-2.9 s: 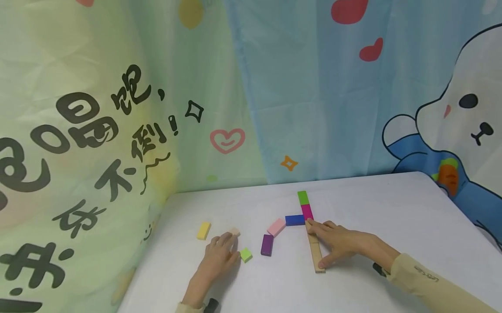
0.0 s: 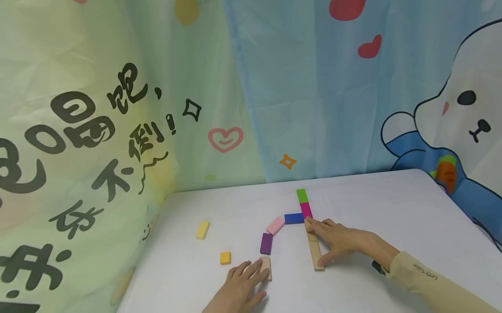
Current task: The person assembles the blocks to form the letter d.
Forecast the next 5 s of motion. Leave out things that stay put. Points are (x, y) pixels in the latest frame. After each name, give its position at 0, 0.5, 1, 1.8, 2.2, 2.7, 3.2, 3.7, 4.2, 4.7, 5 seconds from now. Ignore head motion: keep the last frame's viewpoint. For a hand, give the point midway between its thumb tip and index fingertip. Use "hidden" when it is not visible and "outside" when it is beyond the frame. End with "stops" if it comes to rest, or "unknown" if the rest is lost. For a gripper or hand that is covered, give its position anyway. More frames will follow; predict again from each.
yellow rectangular block: (202, 230) (202, 230) (202, 230) (202, 230) (202, 230) (202, 230) (202, 230) (200, 236) (194, 295) (253, 286) (292, 280)

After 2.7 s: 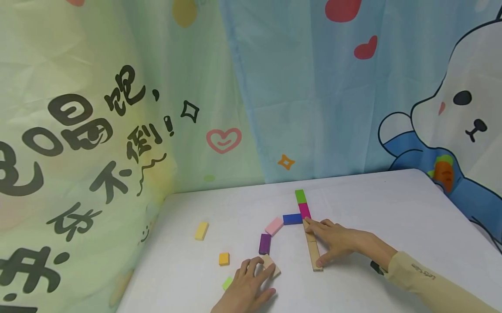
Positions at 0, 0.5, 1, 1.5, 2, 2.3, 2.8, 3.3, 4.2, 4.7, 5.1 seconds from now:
yellow rectangular block: (202, 230) (202, 230) (198, 237) (193, 297) (251, 287) (290, 280) (292, 279) stops
orange square block: (224, 259) (224, 259) (224, 259) (224, 259) (224, 259) (224, 259) (224, 259) (224, 259) (224, 259) (224, 259) (232, 266)

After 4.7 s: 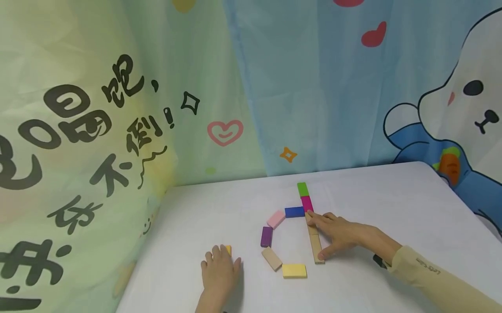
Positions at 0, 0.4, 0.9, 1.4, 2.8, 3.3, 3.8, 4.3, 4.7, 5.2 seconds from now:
orange square block: (227, 250) (235, 258) (244, 270) hidden (321, 275) (319, 274) (312, 268) stops
left hand: (241, 249) (240, 249) (262, 276) unknown

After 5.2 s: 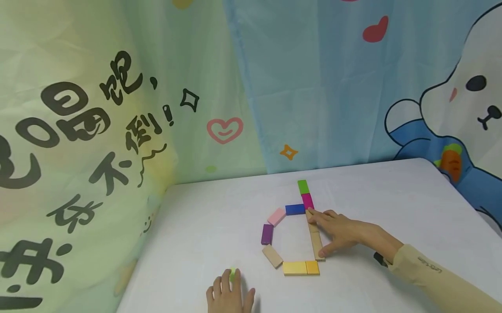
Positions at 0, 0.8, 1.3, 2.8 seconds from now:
light green square block: (232, 275) (288, 289) (335, 288) (325, 267)
left hand: (255, 278) (300, 303) (344, 307) (334, 285)

